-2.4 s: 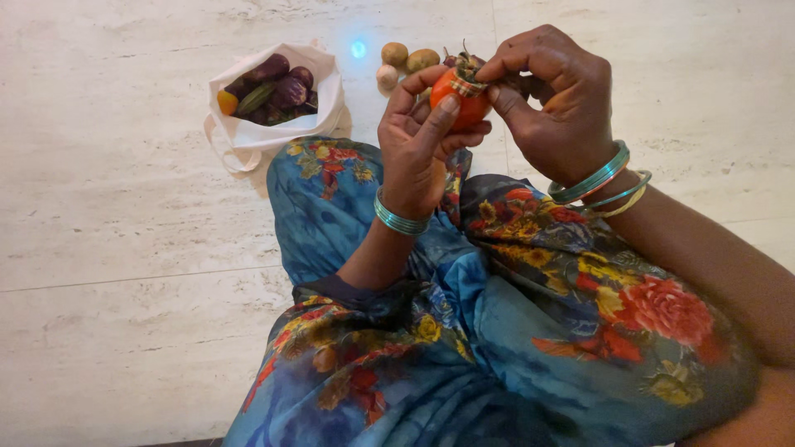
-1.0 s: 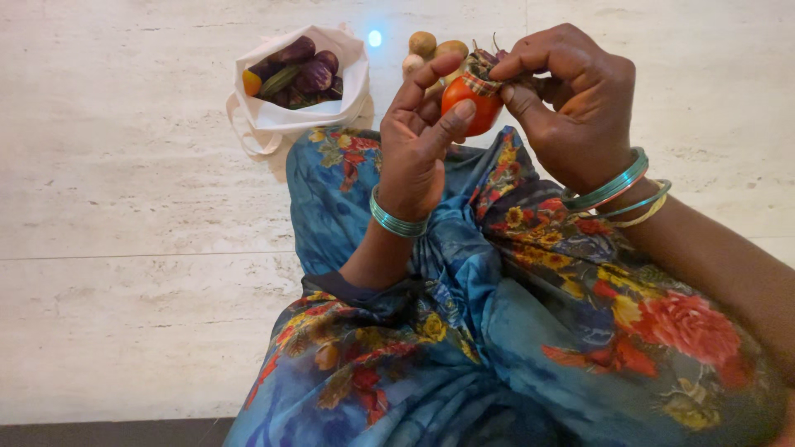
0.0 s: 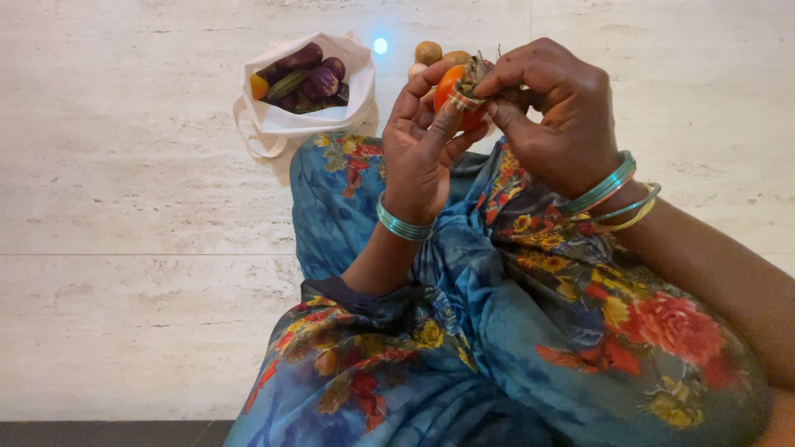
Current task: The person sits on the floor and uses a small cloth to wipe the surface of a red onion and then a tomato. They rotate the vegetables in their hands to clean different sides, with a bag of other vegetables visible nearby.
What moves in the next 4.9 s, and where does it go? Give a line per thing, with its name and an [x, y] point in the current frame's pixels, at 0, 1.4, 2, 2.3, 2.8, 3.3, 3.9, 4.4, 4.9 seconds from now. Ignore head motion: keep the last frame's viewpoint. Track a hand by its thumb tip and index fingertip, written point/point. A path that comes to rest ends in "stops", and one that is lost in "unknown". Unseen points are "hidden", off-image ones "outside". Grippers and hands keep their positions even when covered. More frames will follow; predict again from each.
red tomato: [461, 99] [468, 110] [463, 105] [470, 111] [472, 111] [464, 107] [463, 101] [480, 113] [477, 113]
left hand: [455, 104]/[449, 65] [460, 108]/[453, 75] [457, 107]/[446, 81] [466, 115]/[461, 77] [450, 106]/[456, 92] [448, 106]/[456, 86] [441, 102]/[443, 70] [462, 112]/[467, 79] [466, 113]/[467, 87]
right hand: [491, 101]/[488, 94] [498, 93]/[496, 90] [498, 99]/[493, 93] [502, 95]/[495, 89] [503, 93]/[501, 88] [495, 105]/[493, 93] [491, 110]/[487, 99] [506, 92]/[505, 87] [512, 101]/[509, 91]

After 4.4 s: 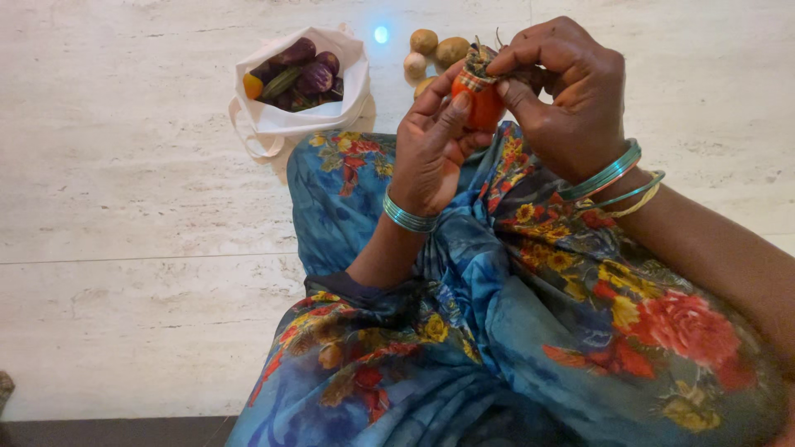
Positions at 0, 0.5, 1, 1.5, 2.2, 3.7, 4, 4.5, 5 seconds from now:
red tomato: [478, 101] [475, 101] [460, 90] [470, 95] [460, 86] [471, 94] [471, 92] [463, 87] [463, 92]
left hand: [459, 101]/[464, 66] [463, 101]/[465, 74] [447, 95]/[454, 66] [461, 103]/[459, 62] [454, 95]/[445, 65] [455, 109]/[464, 50] [465, 106]/[460, 52] stops
right hand: [504, 78]/[501, 73] [510, 87]/[506, 77] [498, 91]/[493, 85] [502, 85]/[504, 74] [496, 95]/[491, 87] [501, 78]/[503, 66] [494, 94]/[490, 79] [491, 96]/[488, 81] [488, 99]/[481, 84]

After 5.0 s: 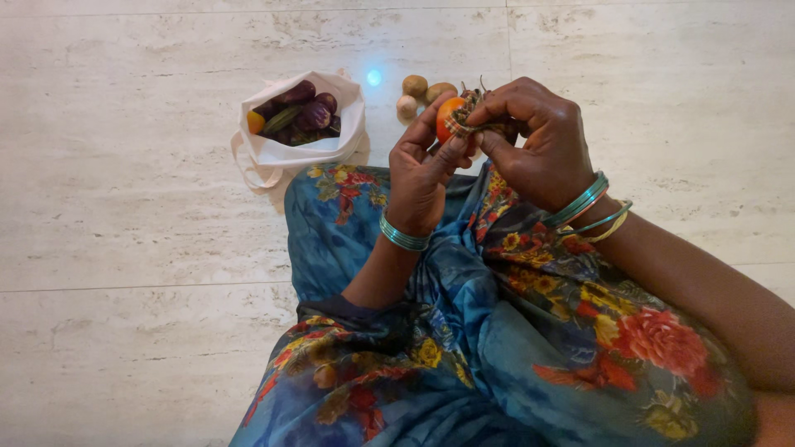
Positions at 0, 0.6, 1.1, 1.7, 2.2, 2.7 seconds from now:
red tomato: [458, 125] [462, 129] [461, 133] [460, 135] [464, 142] [453, 127]
left hand: [460, 138]/[451, 94] [461, 140]/[452, 99] [460, 139]/[458, 104] [457, 144]/[454, 101] [466, 149]/[454, 113] [457, 137]/[448, 100]

